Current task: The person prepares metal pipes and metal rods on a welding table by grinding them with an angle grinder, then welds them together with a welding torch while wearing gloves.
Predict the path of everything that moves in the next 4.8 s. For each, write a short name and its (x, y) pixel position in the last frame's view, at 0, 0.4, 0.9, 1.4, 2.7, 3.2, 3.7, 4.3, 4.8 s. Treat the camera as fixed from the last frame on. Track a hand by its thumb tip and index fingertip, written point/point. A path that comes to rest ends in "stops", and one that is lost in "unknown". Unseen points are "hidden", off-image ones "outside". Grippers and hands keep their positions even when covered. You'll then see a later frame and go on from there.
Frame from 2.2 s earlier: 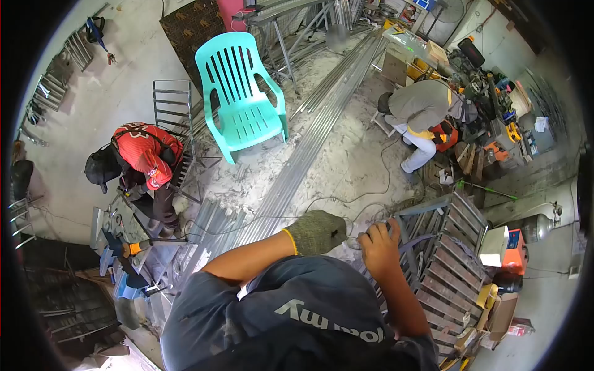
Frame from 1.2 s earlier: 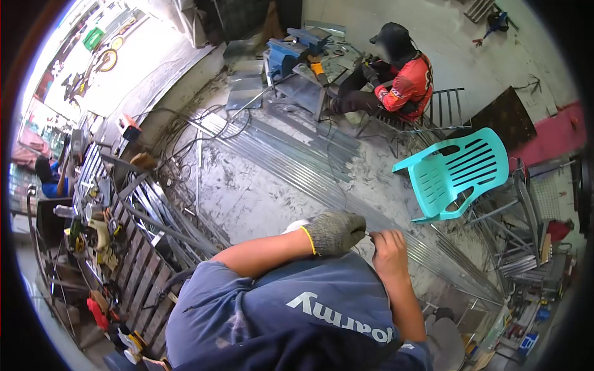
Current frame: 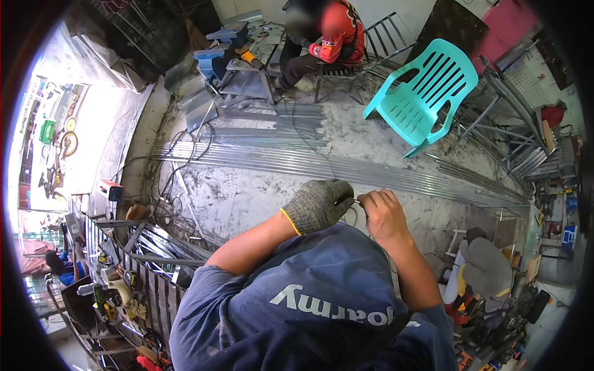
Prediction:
orange angle grinder: (250, 58) (250, 58) (250, 58) (250, 58) (249, 60) (258, 75) (222, 44) (228, 38) (236, 30)
thin metal rod: (356, 200) (341, 182) (312, 86) (277, 56) hidden hidden (217, 71) (222, 53) (236, 34)
left hand: (348, 202)/(346, 197) (331, 186)/(328, 182) (305, 83)/(304, 86) (271, 56)/(270, 56) (279, 110)/(277, 111) (261, 106)/(257, 108) (219, 67)/(221, 71) (211, 50)/(217, 53) (223, 29)/(224, 34)
right hand: (368, 206)/(362, 198) (358, 187)/(350, 180) (322, 90)/(315, 85) (284, 56)/(280, 53) (252, 68)/(254, 67) (262, 72)/(266, 78) (222, 38)/(215, 48) (225, 34)/(213, 41) (224, 15)/(216, 27)

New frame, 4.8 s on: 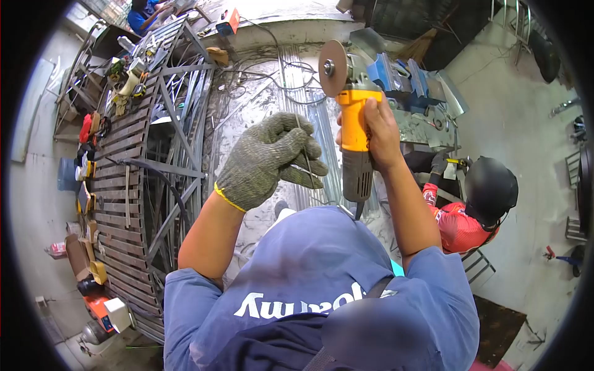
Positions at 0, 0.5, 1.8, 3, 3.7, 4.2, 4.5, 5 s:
orange angle grinder: (355, 128) (353, 142) (336, 139) (335, 137) (334, 144) (325, 150) (328, 142) (334, 133)
thin metal rod: (305, 154) (322, 172) (314, 166) (306, 149) (279, 146) (291, 153) (291, 150) (278, 133)
left hand: (303, 130)/(309, 128) (324, 153)/(330, 153) (319, 145)/(315, 148) (305, 137)/(295, 143) (272, 148)/(290, 149) (289, 157)/(296, 156) (291, 150)/(290, 151) (279, 134)/(277, 135)
right hand: (367, 99)/(356, 90) (341, 143)/(369, 94) (333, 142)/(360, 92) (332, 139)/(364, 88) (330, 144)/(364, 91) (322, 148)/(355, 94) (324, 144)/(355, 91) (329, 136)/(363, 87)

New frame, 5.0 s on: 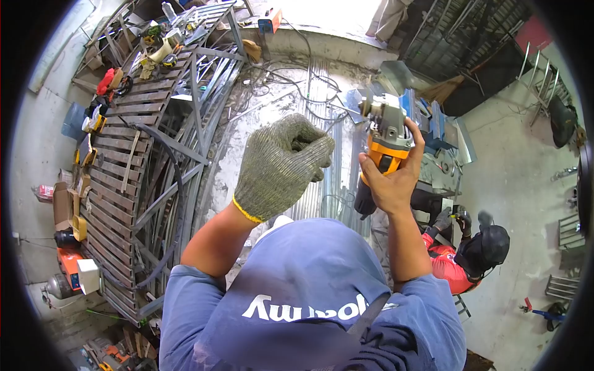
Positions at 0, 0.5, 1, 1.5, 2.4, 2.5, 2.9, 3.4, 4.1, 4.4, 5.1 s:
orange angle grinder: (384, 155) (387, 152) (388, 150) (389, 149) (382, 146) (381, 146) (375, 148) (370, 151) (371, 149) (370, 150) hidden
thin metal rod: (327, 141) (314, 132) (267, 115) (267, 110) (305, 166) (305, 166) (307, 163) (315, 161) (331, 169) stops
left hand: (330, 142)/(324, 143) (314, 135)/(320, 142) (254, 98)/(269, 90) (253, 92)/(265, 84) (303, 161)/(299, 137) (303, 161)/(292, 128) (311, 170)/(309, 157) (318, 167)/(319, 155) (333, 165)/(340, 164) (335, 167)/(342, 162) (335, 175)/(338, 168)
right hand: (363, 156)/(404, 121) (369, 150)/(408, 119) (376, 145)/(397, 120) (378, 143)/(392, 125) (370, 143)/(392, 113) (369, 144)/(390, 112) (361, 146)/(387, 111) (355, 152)/(385, 111) stops

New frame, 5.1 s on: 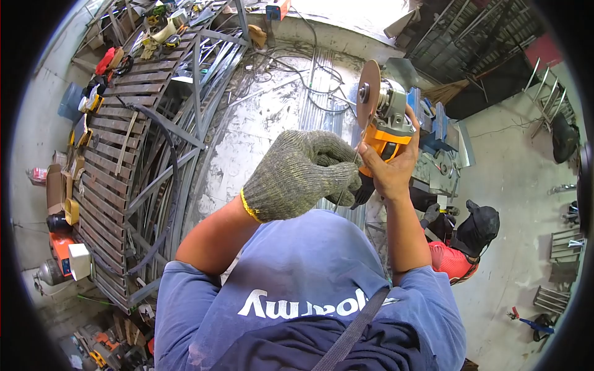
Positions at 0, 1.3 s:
left hand: (353, 171)/(354, 163) (360, 173)/(366, 169)

